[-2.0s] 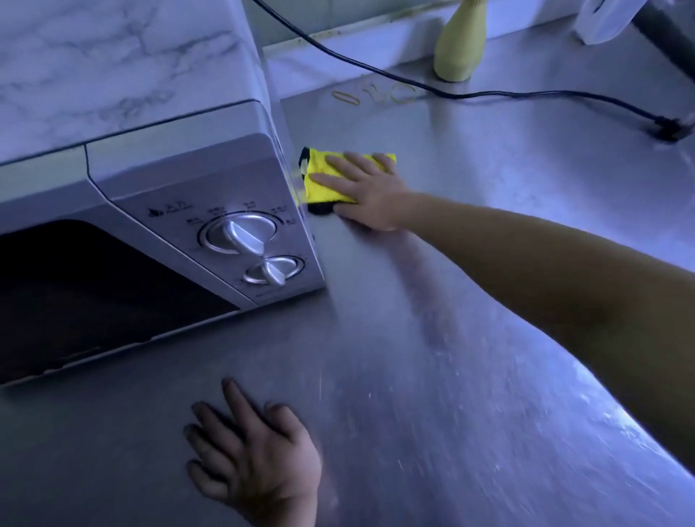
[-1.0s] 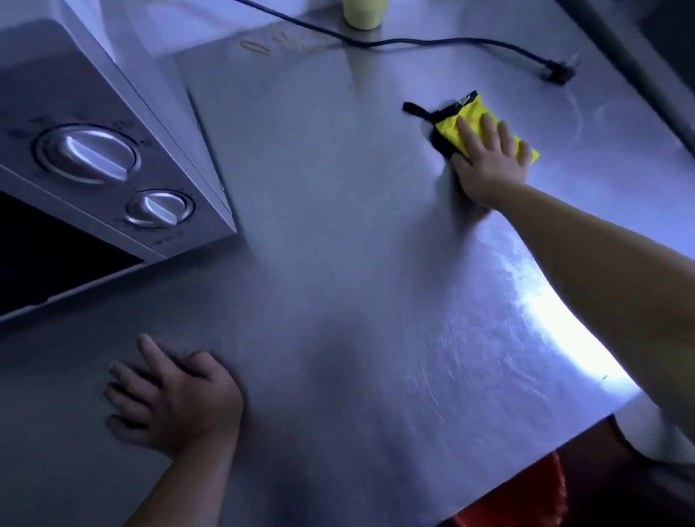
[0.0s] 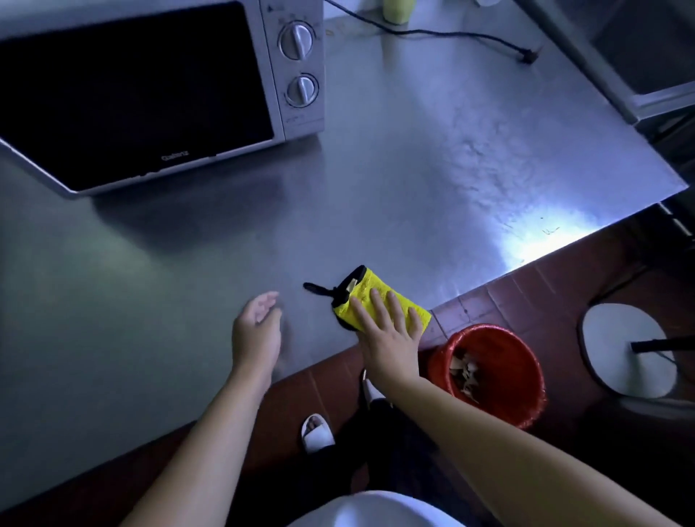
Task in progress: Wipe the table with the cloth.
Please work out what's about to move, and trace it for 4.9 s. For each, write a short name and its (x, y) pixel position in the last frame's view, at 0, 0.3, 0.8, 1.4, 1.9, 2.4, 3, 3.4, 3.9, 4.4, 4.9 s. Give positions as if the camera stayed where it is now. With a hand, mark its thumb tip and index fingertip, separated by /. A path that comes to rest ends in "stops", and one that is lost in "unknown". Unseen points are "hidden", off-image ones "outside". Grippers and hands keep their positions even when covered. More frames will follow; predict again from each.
yellow cloth with black trim: (376, 304) (350, 328) (326, 340) (382, 232) (321, 219) (254, 207) (251, 229) (270, 267) (247, 184) (127, 218) (170, 344)
left hand: (276, 311)/(283, 294) (270, 358)/(275, 342) (236, 326)/(251, 271) (416, 297)/(389, 231) (241, 189)/(250, 182) (60, 169)/(84, 155) (124, 280)/(112, 258) (238, 294)/(230, 266) (227, 203)/(210, 179) (103, 237)/(77, 217) (148, 383)/(125, 353)
right hand: (364, 334)/(354, 298) (363, 321)/(352, 298) (385, 285)/(341, 284) (401, 210)/(354, 218) (379, 218)/(373, 218) (344, 208)/(325, 221) (341, 187)/(338, 182) (298, 282)/(303, 248) (265, 185)/(272, 159) (143, 219)/(149, 187) (200, 364)/(203, 315)

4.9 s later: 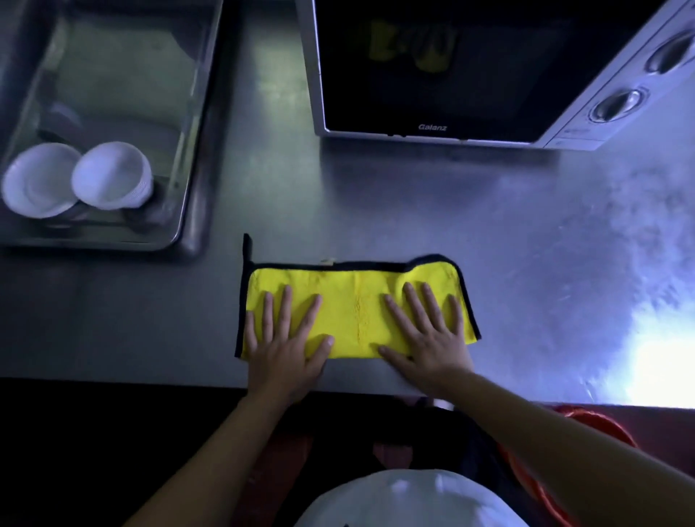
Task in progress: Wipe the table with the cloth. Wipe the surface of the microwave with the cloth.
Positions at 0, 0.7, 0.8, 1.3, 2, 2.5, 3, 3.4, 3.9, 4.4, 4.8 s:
yellow cloth with black trim: (356, 311) (394, 393) (416, 436) outside outside outside outside outside outside outside outside
silver microwave with marble-patterned top: (478, 65) (478, 65) (478, 65) (478, 65) (478, 65) (478, 65) (478, 65) (478, 65) (478, 65) (478, 65) outside
left hand: (329, 339)/(313, 298) (314, 420)/(347, 384) (328, 441)/(365, 424) outside (672, 310)/(687, 289) outside outside outside outside outside outside
right hand: (381, 345)/(391, 296) (453, 436)/(429, 399) (485, 464)/(472, 452) outside outside outside outside outside outside outside outside

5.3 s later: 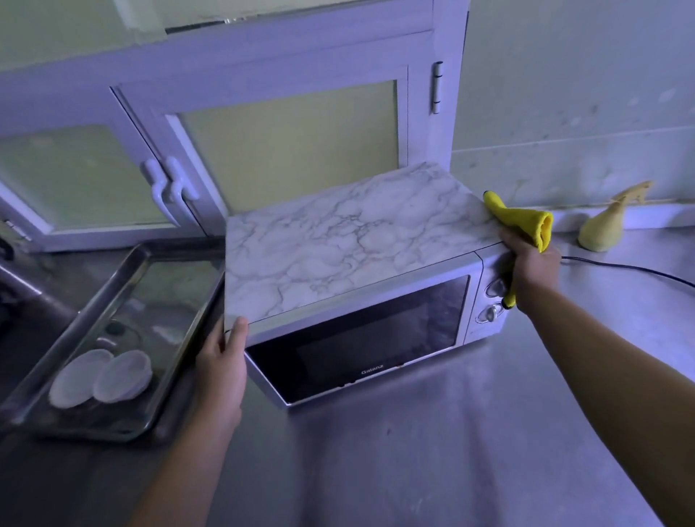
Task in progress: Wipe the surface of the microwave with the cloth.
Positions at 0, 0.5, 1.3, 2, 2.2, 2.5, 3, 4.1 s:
yellow cloth with black trim: (521, 226) (527, 239) (548, 368) (458, 350) (461, 298) (453, 236) (461, 228) (421, 370)
silver microwave with marble-patterned top: (364, 283) (359, 288) (344, 321) stops
left hand: (239, 318)/(241, 306) (231, 316)/(232, 306) (202, 302)/(214, 298) (304, 291)/(300, 258) (305, 291)/(298, 258) (308, 292)/(303, 259) (305, 295)/(301, 265) (309, 320)/(327, 279)
right hand: (500, 235)/(506, 240) (500, 244)/(510, 254) (520, 357)/(521, 372) (401, 354)/(417, 296) (410, 297)/(415, 255) (405, 236)/(415, 207) (413, 218)/(415, 201) (354, 365)/(375, 309)

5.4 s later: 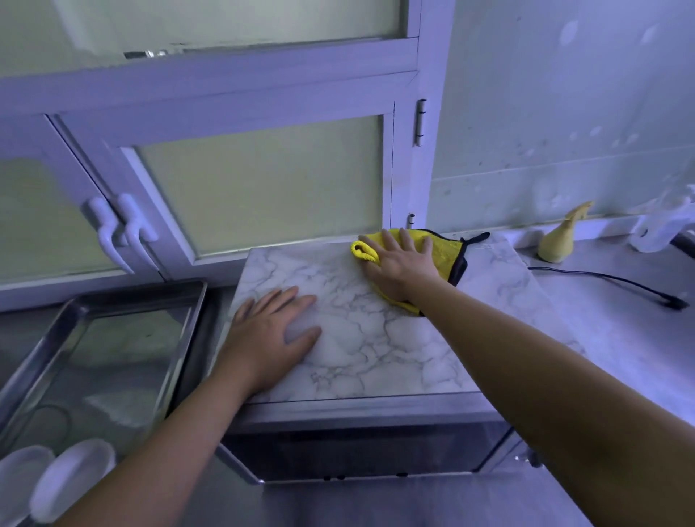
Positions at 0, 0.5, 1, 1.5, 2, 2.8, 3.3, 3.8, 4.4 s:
yellow cloth with black trim: (413, 266) (393, 374) (347, 290) (333, 269) (300, 387) (275, 270) (245, 370) (321, 417) (609, 421)
left hand: (315, 326)/(313, 292) (298, 319)/(290, 290) (258, 309)/(257, 288) (238, 330)/(239, 316) (223, 328)/(236, 317) (195, 365)/(217, 346) (150, 380)/(181, 362) (241, 378)/(255, 349) (382, 431)/(365, 368)
right hand: (364, 260)/(362, 235) (338, 377)/(328, 327) (298, 298)/(295, 268) (285, 272)/(282, 247) (253, 407)/(240, 355) (219, 274)/(237, 252) (174, 386)/(191, 346) (270, 445)/(254, 385) (556, 424)/(530, 364)

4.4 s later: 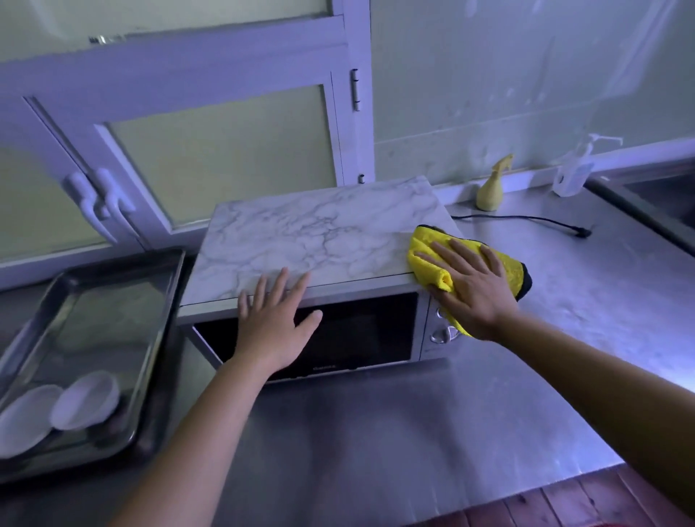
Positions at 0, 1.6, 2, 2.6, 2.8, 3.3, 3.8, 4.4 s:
yellow cloth with black trim: (467, 277) outside (291, 517) (393, 293) (386, 294) (244, 314) (206, 340) (209, 366)
left hand: (318, 308)/(306, 270) (264, 271)/(269, 248) (259, 271)/(270, 250) (258, 270)/(269, 247) (259, 272)/(270, 248) (227, 259)/(263, 246) (242, 250)/(263, 252) (244, 251)/(262, 253)
right hand: (433, 284)/(420, 251) (285, 495)/(301, 524) (313, 475)/(307, 482) (381, 270)/(436, 292) (380, 275)/(423, 302) (233, 295)/(289, 318) (186, 333)/(226, 327) (196, 355)/(236, 358)

